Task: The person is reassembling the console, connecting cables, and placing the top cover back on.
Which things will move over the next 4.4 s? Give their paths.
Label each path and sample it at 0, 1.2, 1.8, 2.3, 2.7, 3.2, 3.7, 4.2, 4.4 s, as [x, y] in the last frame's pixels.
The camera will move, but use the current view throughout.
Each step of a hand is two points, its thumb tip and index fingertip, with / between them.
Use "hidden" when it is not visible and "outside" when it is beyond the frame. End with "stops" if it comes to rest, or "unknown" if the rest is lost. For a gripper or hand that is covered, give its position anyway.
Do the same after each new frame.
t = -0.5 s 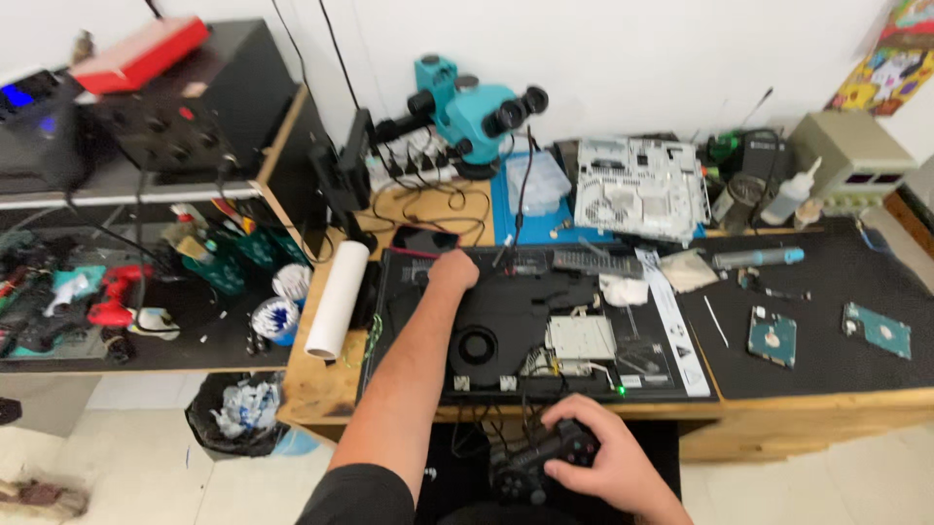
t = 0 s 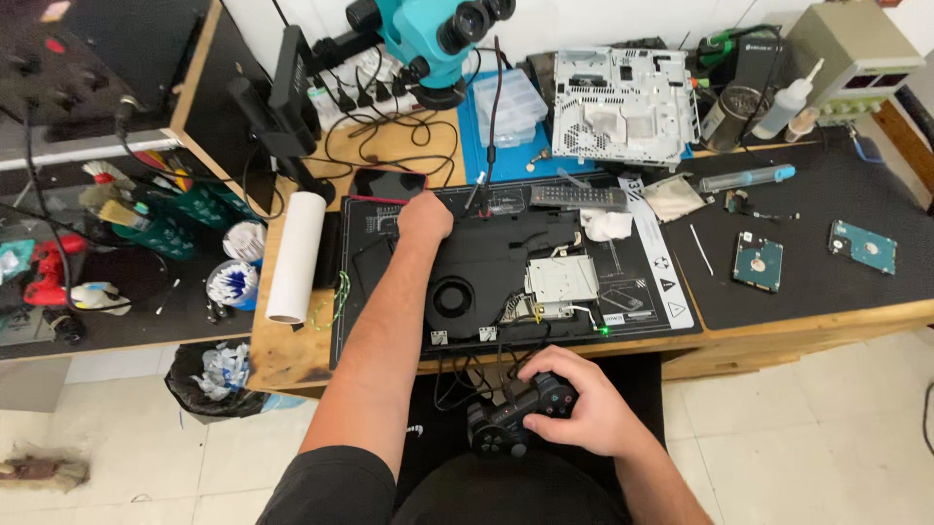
black game controller: [518, 414] [542, 393] [534, 390] [543, 386] [527, 398] [493, 395] [498, 401] [487, 400] [485, 396]
left hand: [440, 215]/[435, 216] [437, 205]/[426, 204] [440, 200]/[431, 191] [451, 202]/[438, 212] [443, 203]/[430, 215] [450, 212]/[438, 212] [444, 211]/[435, 214] [447, 216]/[429, 217] [447, 217]/[426, 219]
right hand: [526, 418]/[522, 382] [545, 397]/[559, 360] [538, 398]/[550, 359] [555, 390]/[563, 355] [535, 401]/[537, 366] [501, 402]/[502, 367] [502, 376]/[500, 361] [485, 371]/[484, 351] [482, 368]/[483, 346]

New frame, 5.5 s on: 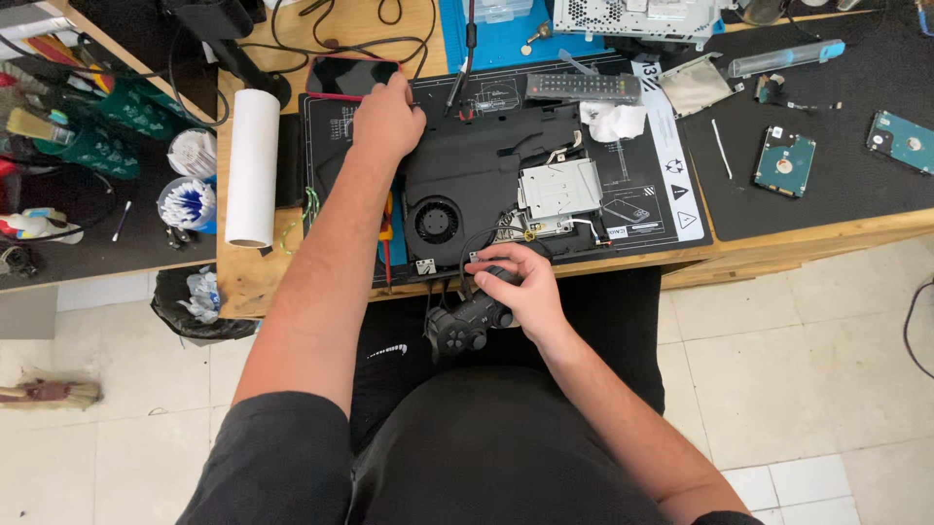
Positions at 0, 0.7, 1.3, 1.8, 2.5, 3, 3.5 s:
black game controller: [471, 315] [472, 313] [474, 311] [473, 318] [548, 347] stops
left hand: [415, 108]/[408, 105] [435, 103]/[418, 132] [428, 105]/[419, 120] [427, 105]/[421, 102] [420, 105]/[416, 83] [421, 103]/[411, 79] [440, 247]/[442, 237]
right hand: [477, 277]/[479, 258] [479, 276]/[482, 258] [482, 274]/[485, 260] [480, 279]/[483, 264] [564, 314]/[617, 255] [558, 312]/[613, 250] [567, 315]/[579, 283]

